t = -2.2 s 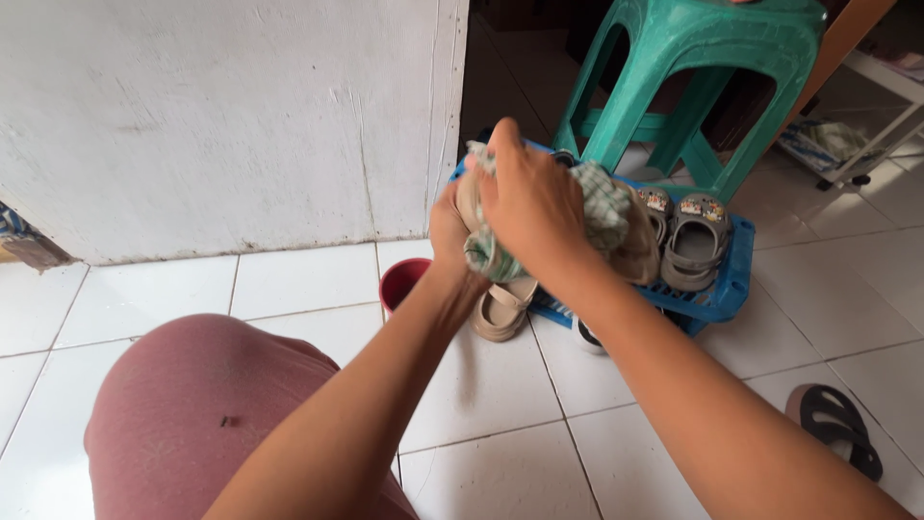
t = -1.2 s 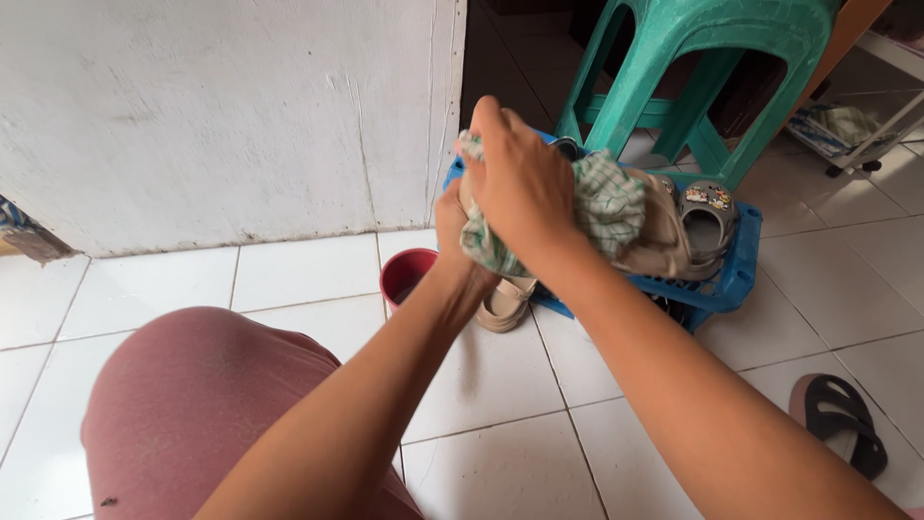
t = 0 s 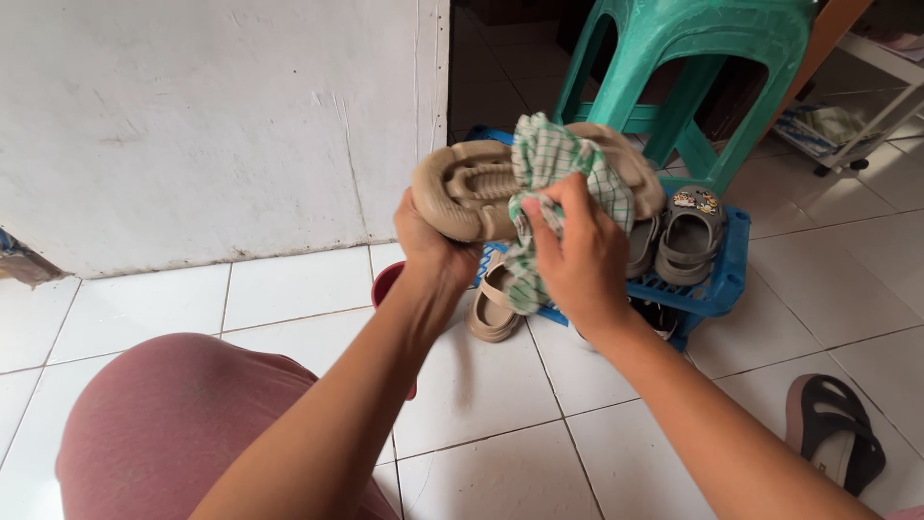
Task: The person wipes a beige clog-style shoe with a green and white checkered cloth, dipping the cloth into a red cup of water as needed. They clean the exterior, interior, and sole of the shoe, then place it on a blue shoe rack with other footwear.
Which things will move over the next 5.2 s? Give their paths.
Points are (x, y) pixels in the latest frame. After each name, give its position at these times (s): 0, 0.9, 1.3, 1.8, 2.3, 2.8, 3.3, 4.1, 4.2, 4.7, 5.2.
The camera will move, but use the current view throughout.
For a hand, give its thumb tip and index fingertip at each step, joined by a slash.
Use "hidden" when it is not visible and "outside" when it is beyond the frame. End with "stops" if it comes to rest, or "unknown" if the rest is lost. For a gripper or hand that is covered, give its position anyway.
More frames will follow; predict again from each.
beige clog with gold charms: (534, 185) (543, 187) (556, 197) (564, 193) (546, 202) (540, 218) (542, 215) (533, 190) (547, 187) (550, 174) (544, 152)
green and white checkered cloth: (560, 188) (565, 181) (568, 202) (591, 194) (571, 208) (559, 245) (568, 248) (555, 271) (548, 256) (540, 266) (679, 164)
left hand: (427, 185)/(451, 167) (430, 174)/(460, 158) (445, 169)/(474, 160) (444, 173)/(467, 161) (451, 173)/(478, 166) (466, 175)/(494, 169) (470, 170)/(500, 168) (432, 170)/(464, 156) (435, 168)/(465, 153) (428, 164)/(458, 148) (423, 163)/(460, 146)
right hand: (521, 207)/(542, 202) (506, 213)/(508, 193) (526, 206)/(504, 183) (501, 208)/(483, 193) (567, 133)/(571, 132) (554, 127)/(565, 156) (546, 124)/(565, 175) (566, 209)/(565, 194) (559, 191)/(559, 183) (566, 218)/(542, 191) (761, 123)/(723, 114)

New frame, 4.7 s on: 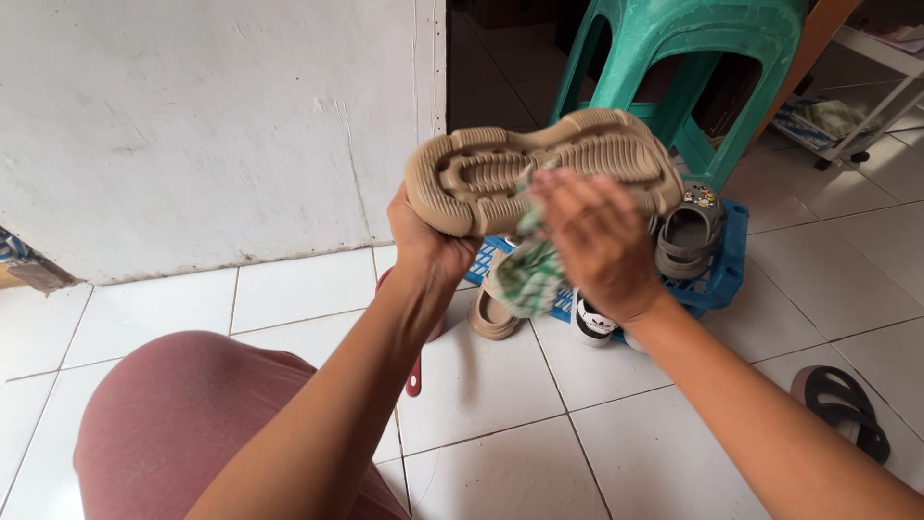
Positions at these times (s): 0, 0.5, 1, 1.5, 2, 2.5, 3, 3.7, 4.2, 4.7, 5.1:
beige clog with gold charms: (541, 173) (534, 152) (577, 173) (576, 202) (591, 201) (597, 202) (604, 210) (601, 184) (568, 167) (593, 190) (597, 193)
green and white checkered cloth: (531, 263) (666, 161) (687, 175) (610, 236) (618, 286) (585, 278) (618, 242) (628, 284) (598, 301) (608, 275) (672, 251)
left hand: (422, 165)/(451, 149) (417, 164)/(453, 147) (476, 157)/(488, 184) (529, 200)/(525, 198) (532, 201)/(533, 188) (509, 188)/(539, 201) (530, 192)/(553, 197) (507, 179)/(542, 192) (487, 192)/(540, 206) (526, 198)/(545, 197) (538, 212)/(535, 198)
right hand: (557, 216)/(531, 189) (743, 120)/(707, 112) (724, 124)/(698, 109) (585, 187)/(617, 168) (598, 190)/(602, 180) (604, 146)/(604, 155) (612, 147)/(620, 141) (648, 184)/(608, 177) (620, 222)/(602, 184) (623, 198)/(603, 173) (676, 144)/(671, 135)

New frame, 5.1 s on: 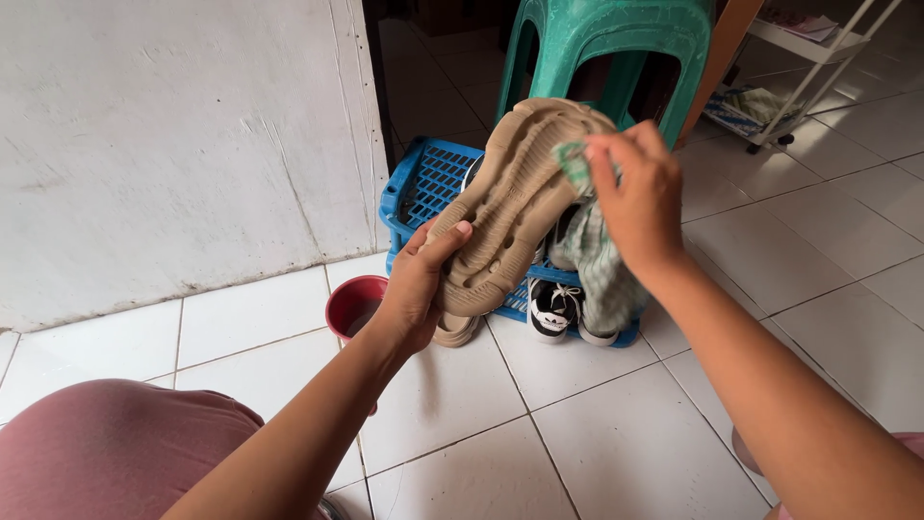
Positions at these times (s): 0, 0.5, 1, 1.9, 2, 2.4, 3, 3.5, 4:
beige clog with gold charms: (523, 202) (523, 210) (526, 232) (527, 225) (522, 234) (518, 222) (535, 217) (503, 283) (497, 271)
green and white checkered cloth: (599, 253) (566, 236) (576, 289) (518, 331) (511, 322) (552, 298) (580, 251) (555, 275) (534, 283)
left hand: (464, 226)/(466, 211) (470, 228)/(470, 206) (477, 240)/(476, 220) (480, 237)/(475, 210) (477, 237)/(474, 208) (479, 232)/(470, 200) (505, 253)/(473, 209) (516, 245)/(489, 210) (508, 233)/(485, 191)
right hand: (592, 149)/(585, 141) (555, 153)/(563, 128) (559, 205)/(530, 195) (485, 209)/(468, 179) (482, 210)/(472, 165) (518, 135)/(530, 99) (617, 95)/(610, 109) (576, 140)/(539, 126) (502, 149)/(489, 134)

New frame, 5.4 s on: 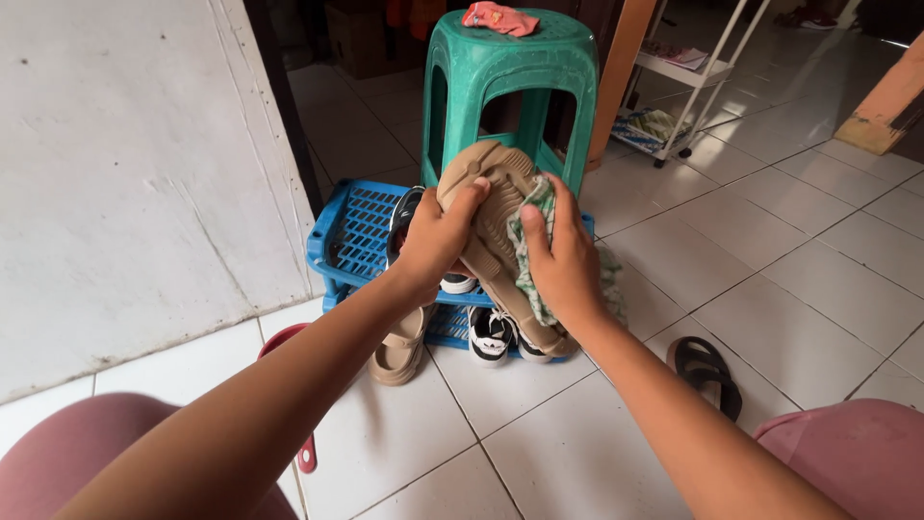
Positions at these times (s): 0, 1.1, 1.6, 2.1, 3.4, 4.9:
beige clog with gold charms: (508, 246) (466, 264) (476, 267) (466, 266) (465, 295) (467, 286)
green and white checkered cloth: (541, 253) (502, 268) (471, 225) (454, 177) (477, 277) (429, 257)
left hand: (481, 182)/(461, 192) (437, 216)/(427, 219) (432, 214)/(431, 229) (438, 203)/(419, 211) (444, 226)/(429, 217) (376, 192)/(425, 221)
right hand: (532, 209)/(550, 178) (472, 202)/(476, 177) (468, 245)/(448, 202) (467, 181)/(459, 162) (420, 188)/(424, 191) (432, 281)/(401, 255)

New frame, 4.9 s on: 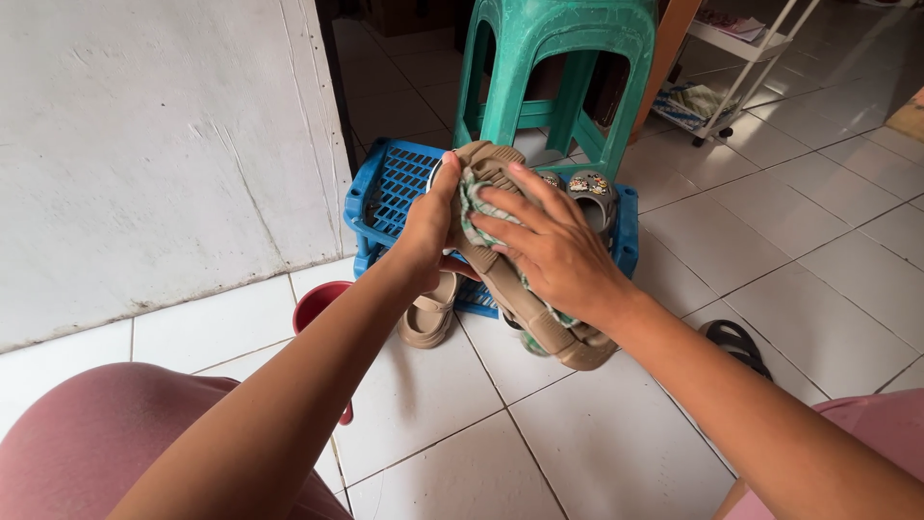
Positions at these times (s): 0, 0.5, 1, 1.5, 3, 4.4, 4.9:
beige clog with gold charms: (527, 257) (526, 238) (505, 228) (525, 260) (434, 171) (504, 171) (487, 195)
green and white checkered cloth: (498, 224) (564, 244) (516, 228) (463, 161) (493, 293) (525, 313) (540, 232)
left hand: (448, 157)/(486, 191) (445, 139)/(484, 183) (408, 138)/(456, 176) (488, 181)/(476, 194) (494, 221)/(487, 161) (436, 159)/(504, 187) (429, 171)/(484, 189)
right hand: (499, 248)/(471, 220) (579, 192)/(576, 193) (539, 244)/(514, 217) (479, 180)/(458, 149) (509, 156)/(515, 114) (564, 184)/(525, 187) (505, 134)/(512, 119)

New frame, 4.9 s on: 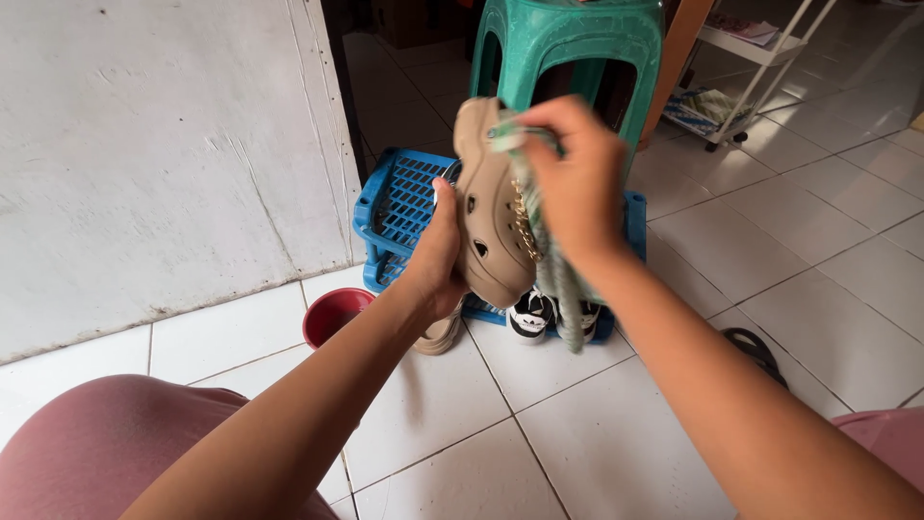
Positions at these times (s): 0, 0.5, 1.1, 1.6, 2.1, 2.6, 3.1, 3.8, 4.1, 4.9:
beige clog with gold charms: (498, 202) (497, 204) (495, 199) (501, 188) (491, 187) (472, 178) (482, 193) (506, 218) (487, 223) (539, 272)
green and white checkered cloth: (549, 238) (508, 314) (531, 318) (548, 265) (560, 258) (507, 299) (555, 302) (592, 261) (563, 269) (606, 289)
left hand: (441, 179)/(495, 197) (430, 194)/(490, 206) (426, 187)/(489, 196) (427, 170)/(506, 188) (444, 187)/(485, 197) (429, 182)/(474, 188) (433, 201)/(483, 211) (449, 213)/(504, 226) (438, 218)/(497, 231) (502, 261)/(516, 241)
right hand: (514, 143)/(522, 128) (501, 259)/(468, 259) (507, 185)/(493, 180) (598, 140)/(587, 131) (602, 157)/(594, 153) (548, 224)/(540, 221) (532, 142)/(524, 143) (620, 87)/(623, 87) (559, 184)/(554, 184) (645, 153)/(637, 154)

